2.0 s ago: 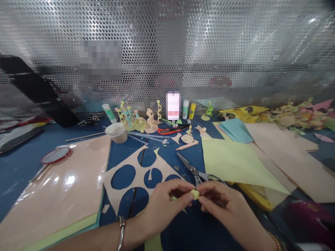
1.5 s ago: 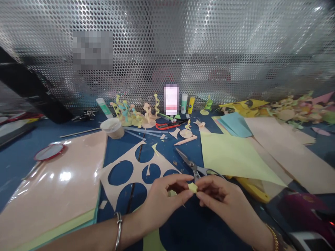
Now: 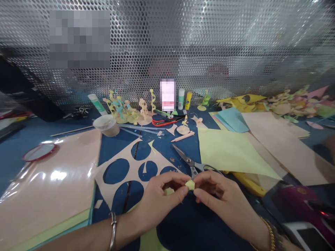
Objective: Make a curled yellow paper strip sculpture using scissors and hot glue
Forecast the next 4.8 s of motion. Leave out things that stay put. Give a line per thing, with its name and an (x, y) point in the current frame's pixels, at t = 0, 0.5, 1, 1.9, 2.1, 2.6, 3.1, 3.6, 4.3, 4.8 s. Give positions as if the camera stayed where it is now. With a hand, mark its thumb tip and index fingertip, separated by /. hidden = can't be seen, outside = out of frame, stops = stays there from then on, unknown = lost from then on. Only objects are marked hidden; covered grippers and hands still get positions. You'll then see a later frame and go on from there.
folded yellow paper strip: (191, 185) (191, 188) (190, 190) (189, 191) (189, 194) (190, 194) (190, 186) (191, 187) (191, 191) (191, 188)
left hand: (186, 189)/(191, 181) (189, 192)/(192, 183) (189, 194)/(193, 188) (190, 195)/(193, 193) (192, 201)/(196, 193) (192, 199)/(195, 193) (190, 190)/(189, 190) (191, 186)/(190, 183) (188, 187)/(187, 178) (191, 190)/(189, 184)
right hand: (194, 191)/(193, 187) (191, 188)/(194, 191) (192, 192)/(193, 196) (193, 193)/(196, 199) (192, 192)/(197, 198) (192, 195)/(199, 199) (193, 188)/(197, 195) (194, 188)/(194, 194) (194, 190)/(192, 186) (194, 191)/(190, 190)

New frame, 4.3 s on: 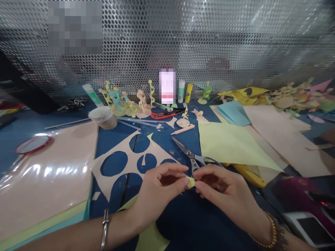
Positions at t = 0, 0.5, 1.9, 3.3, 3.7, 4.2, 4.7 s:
left hand: (188, 178)/(187, 169) (191, 181)/(189, 175) (189, 186)/(189, 165) (191, 179)/(193, 183) (194, 180)/(193, 183) (194, 179)/(190, 182) (191, 177)/(188, 182)
right hand: (194, 181)/(192, 177) (194, 182)/(189, 182) (193, 182)/(191, 178) (192, 181)/(192, 185) (192, 181)/(193, 184) (194, 180)/(194, 183) (192, 181)/(192, 187)

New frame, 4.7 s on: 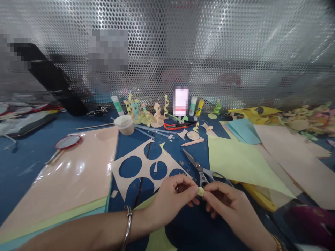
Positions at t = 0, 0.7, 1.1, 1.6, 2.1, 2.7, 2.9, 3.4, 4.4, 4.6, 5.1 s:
left hand: (202, 188)/(198, 193) (201, 188)/(201, 194) (201, 189)/(199, 194) (203, 201)/(205, 191) (201, 193)/(201, 187) (199, 189)/(199, 188) (198, 190)/(199, 190) (198, 196)/(201, 189) (200, 192)/(200, 192) (199, 192)/(199, 192) (201, 194)/(199, 196)

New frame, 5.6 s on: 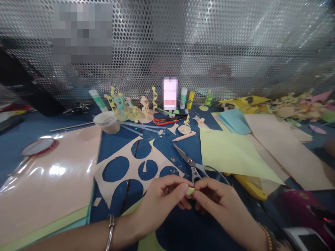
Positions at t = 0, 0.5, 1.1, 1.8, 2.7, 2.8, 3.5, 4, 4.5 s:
left hand: (189, 185)/(194, 188) (192, 190)/(193, 183) (193, 195)/(192, 184) (192, 195)/(192, 187) (195, 197)/(194, 196) (195, 197)/(194, 197) (193, 194)/(194, 188) (193, 196)/(194, 190) (196, 202)/(198, 191)
right hand: (192, 192)/(191, 197) (192, 194)/(188, 189) (191, 192)/(190, 191) (192, 190)/(191, 188) (190, 193)/(195, 201) (191, 192)/(195, 201) (195, 187)/(198, 200) (193, 188)/(195, 197) (190, 193)/(196, 197)

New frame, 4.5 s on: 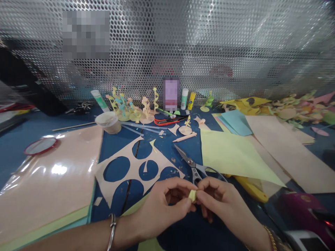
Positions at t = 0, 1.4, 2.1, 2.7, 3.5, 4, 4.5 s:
left hand: (196, 203)/(198, 192) (191, 193)/(188, 185) (189, 191)/(188, 189) (190, 194)/(191, 188) (190, 191)/(188, 183) stops

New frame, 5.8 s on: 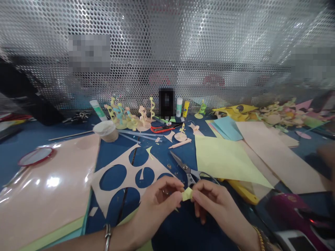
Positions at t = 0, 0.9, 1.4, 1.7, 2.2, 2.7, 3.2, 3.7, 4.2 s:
folded yellow paper strip: (187, 195) (187, 199) (186, 200) (189, 194) (190, 194) (192, 194) (195, 195) (193, 202) (187, 199)
left hand: (182, 193)/(183, 189) (183, 201)/(189, 196) (184, 199)/(187, 197) (186, 198)/(186, 196) (185, 196)/(184, 199) (184, 198)/(186, 197) (190, 199)/(188, 196) (192, 198)/(189, 203) (184, 188)/(189, 200)
right hand: (190, 190)/(191, 201) (188, 195)/(190, 205) (185, 209)/(188, 196) (189, 189)/(187, 199) (189, 188)/(189, 192) (188, 194)/(190, 186) (193, 196)/(193, 179) (197, 200)/(196, 184) (195, 202)/(190, 193)

